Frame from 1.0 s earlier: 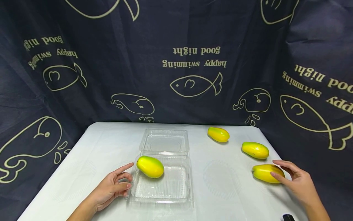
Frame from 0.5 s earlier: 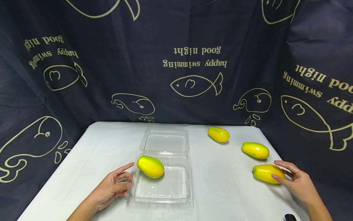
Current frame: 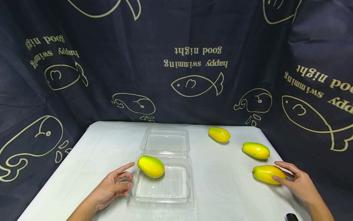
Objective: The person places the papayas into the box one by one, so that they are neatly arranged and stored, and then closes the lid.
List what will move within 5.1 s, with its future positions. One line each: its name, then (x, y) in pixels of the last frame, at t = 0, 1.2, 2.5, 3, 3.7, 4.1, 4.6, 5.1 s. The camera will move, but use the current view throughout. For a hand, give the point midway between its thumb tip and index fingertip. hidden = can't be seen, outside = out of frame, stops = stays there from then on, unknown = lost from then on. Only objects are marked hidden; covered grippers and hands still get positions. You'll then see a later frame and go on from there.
yellow-green papaya: (269, 174) (269, 174) (269, 174) (268, 174) (266, 174) (265, 175) (262, 175) (260, 176)
right hand: (275, 170) (274, 173) (274, 173) (273, 173) (272, 173) (271, 174) (269, 175) (266, 175)

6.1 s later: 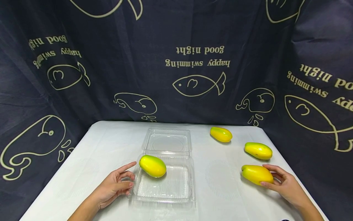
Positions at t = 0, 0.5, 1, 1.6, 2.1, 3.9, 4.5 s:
yellow-green papaya: (258, 175) (255, 175) (253, 175) (250, 175) (246, 175) (237, 173) (233, 173)
right hand: (264, 176) (262, 175) (260, 175) (256, 176) (253, 175) (242, 174) (238, 174)

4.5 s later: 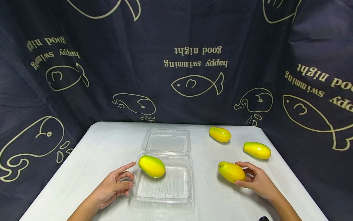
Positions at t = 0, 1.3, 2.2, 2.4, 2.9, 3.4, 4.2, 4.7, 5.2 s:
yellow-green papaya: (232, 173) (222, 172) (216, 170) (214, 170) (210, 169) (207, 168) (199, 168) (195, 167) (192, 166)
right hand: (237, 173) (227, 172) (221, 171) (219, 171) (215, 170) (212, 169) (205, 168) (201, 168) (197, 167)

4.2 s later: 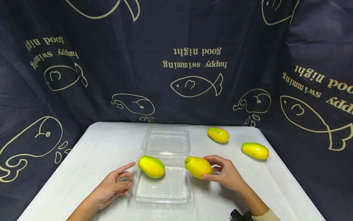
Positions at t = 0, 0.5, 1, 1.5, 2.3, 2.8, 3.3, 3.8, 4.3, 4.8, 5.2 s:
yellow-green papaya: (199, 168) (194, 167) (191, 166) (188, 165) (183, 161) (180, 160) (176, 159) (175, 160) stops
right hand: (204, 168) (200, 168) (196, 167) (193, 165) (188, 162) (184, 161) (181, 161) (179, 162) (178, 162) stops

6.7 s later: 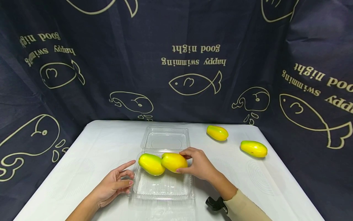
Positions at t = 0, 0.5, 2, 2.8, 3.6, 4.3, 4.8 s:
right hand: (177, 164) (178, 165) (178, 168) (179, 166) (184, 164) (191, 162) (198, 160)

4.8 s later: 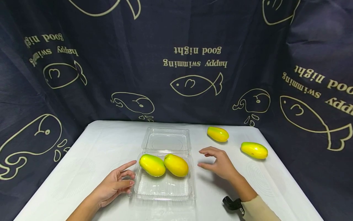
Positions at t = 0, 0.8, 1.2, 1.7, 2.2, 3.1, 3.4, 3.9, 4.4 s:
right hand: (199, 160) (211, 155) (218, 151) (228, 149) (237, 146) (247, 146) (249, 146) (252, 146) (254, 146)

